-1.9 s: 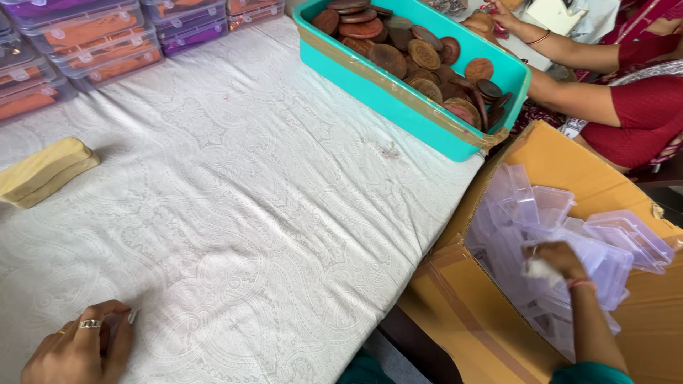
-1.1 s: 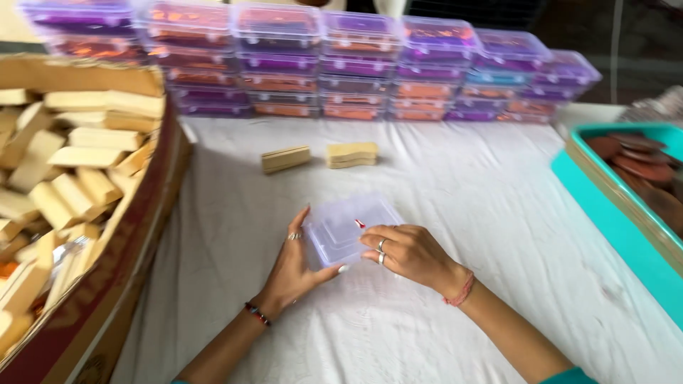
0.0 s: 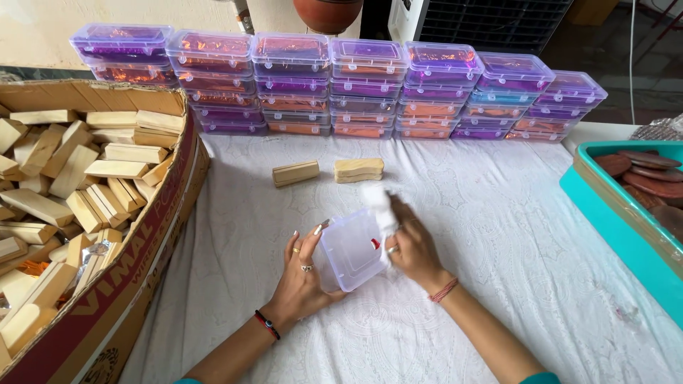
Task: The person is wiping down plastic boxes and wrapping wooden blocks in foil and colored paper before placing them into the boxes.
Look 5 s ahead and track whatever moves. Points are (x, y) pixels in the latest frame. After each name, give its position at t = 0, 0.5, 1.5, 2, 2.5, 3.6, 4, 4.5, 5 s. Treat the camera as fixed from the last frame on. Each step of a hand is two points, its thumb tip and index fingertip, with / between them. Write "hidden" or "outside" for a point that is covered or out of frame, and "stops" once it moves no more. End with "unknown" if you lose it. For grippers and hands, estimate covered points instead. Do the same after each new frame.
white wiping cloth: (379, 206) (383, 217) (388, 204) (432, 222) (379, 203) (417, 223) (408, 233) (407, 230) (381, 216)
left hand: (351, 291)/(318, 239) (350, 292)/(321, 231) (349, 295)/(323, 228) (347, 293)/(322, 228) (349, 291)/(322, 230) (349, 294)/(331, 235) (348, 293)/(337, 242) (349, 294)/(333, 239) (349, 291)/(328, 237)
right hand: (379, 238)/(371, 233) (383, 235)/(388, 230) (404, 232)/(393, 210) (436, 209)/(430, 194) (394, 225)/(381, 212) (416, 210)/(417, 198) (406, 226)/(403, 218) (405, 219)/(400, 211) (381, 230)/(374, 222)

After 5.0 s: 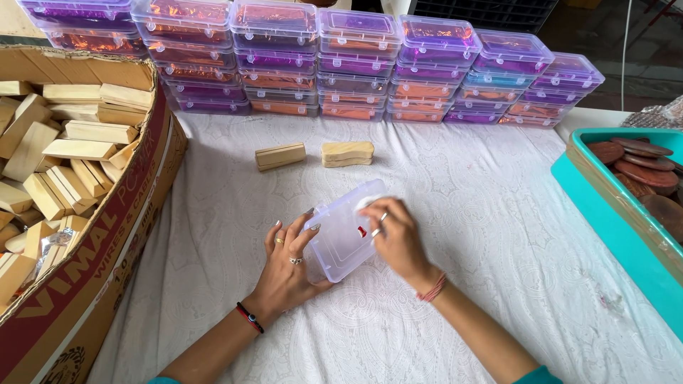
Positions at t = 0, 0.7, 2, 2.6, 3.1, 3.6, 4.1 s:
clear plastic hinged box: (348, 229) (336, 225) (330, 220) (339, 225) (353, 209) (315, 228) (330, 220)
white wiping cloth: (369, 205) (372, 220) (369, 204) (395, 189) (402, 210) (342, 234) (329, 243)
left hand: (336, 282)/(314, 228) (337, 278)/(302, 222) (303, 246)/(291, 222) (296, 249)/(307, 223) (293, 241)/(314, 229) (319, 251)/(285, 215) (319, 248)/(275, 218)
right hand: (369, 219)/(362, 211) (347, 248)/(339, 219) (350, 247)/(362, 212) (386, 217)/(397, 190) (366, 221)/(390, 187) (337, 252)/(337, 243) (319, 277)/(338, 249)

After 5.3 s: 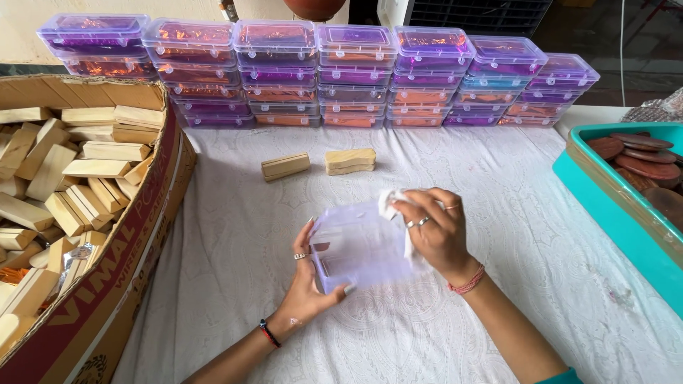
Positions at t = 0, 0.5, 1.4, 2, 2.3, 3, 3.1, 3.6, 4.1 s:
clear plastic hinged box: (363, 245) (388, 266) (384, 259) (362, 238) (364, 244) (374, 242) (377, 239) (329, 221) (315, 222)
white wiping cloth: (395, 210) (376, 199) (355, 228) (372, 264) (371, 246) (370, 293) (355, 304) (399, 231) (428, 208)
left hand: (350, 288)/(308, 226) (362, 344)/(347, 249) (361, 337)/(339, 242) (358, 321)/(322, 231) (360, 320)/(327, 236) (363, 321)/(333, 244) (361, 320)/(335, 244) (326, 284)/(281, 203) (279, 254)/(270, 209)
right hand: (399, 209)/(397, 204) (388, 214)/(376, 201) (368, 243)/(355, 227) (379, 265)/(370, 254) (372, 252)/(366, 242) (381, 290)/(367, 285) (366, 301)/(365, 296) (426, 217)/(415, 198) (435, 195)/(433, 181)

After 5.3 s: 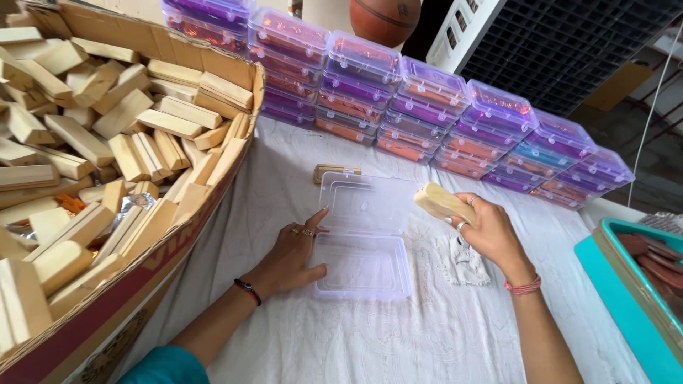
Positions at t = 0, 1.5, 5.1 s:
clear plastic hinged box: (361, 239) (320, 238) (320, 238)
left hand: (323, 270)/(322, 208) outside unknown

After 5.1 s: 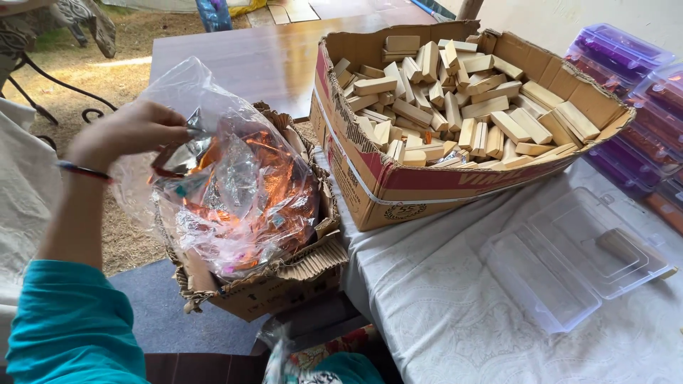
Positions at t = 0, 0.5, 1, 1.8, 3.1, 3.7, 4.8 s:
silver and orange foil sheet: (184, 160) (192, 182) (397, 158) outside outside outside outside
left hand: (191, 132)/(181, 137) (190, 156)/(182, 161) (369, 203)/(386, 189) outside outside outside outside/(675, 380)

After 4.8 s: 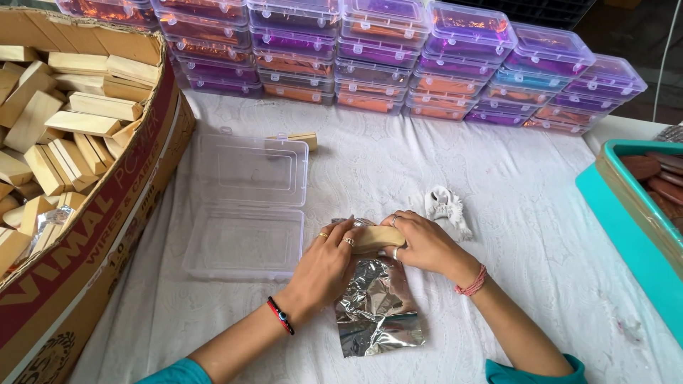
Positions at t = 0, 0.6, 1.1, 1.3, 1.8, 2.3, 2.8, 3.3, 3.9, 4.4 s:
wavy-edged wooden block: (374, 238) (377, 244) (371, 256) (374, 262) (369, 270) (373, 281) (373, 282) (373, 282) (374, 278) (375, 275)
silver and orange foil sheet: (376, 295) (378, 294) (376, 297) (379, 302) (374, 311) (378, 315) (378, 314) (377, 312) (375, 309) (375, 306)
left hand: (353, 261)/(356, 221) (352, 257)/(361, 229) (349, 273)/(359, 244) (349, 278)/(362, 248) (358, 294)/(346, 238) (351, 303)/(369, 260) (350, 302)/(369, 266) (353, 303)/(370, 272) (347, 309)/(369, 278) (333, 319)/(366, 290)
right hand: (389, 251)/(385, 229) (391, 218)/(380, 211) (379, 235)/(378, 227) (387, 239)/(385, 233) (391, 279)/(390, 253) (390, 302)/(389, 284) (391, 303)/(385, 286) (391, 298)/(385, 287) (392, 308)/(384, 291) (398, 303)/(388, 288)

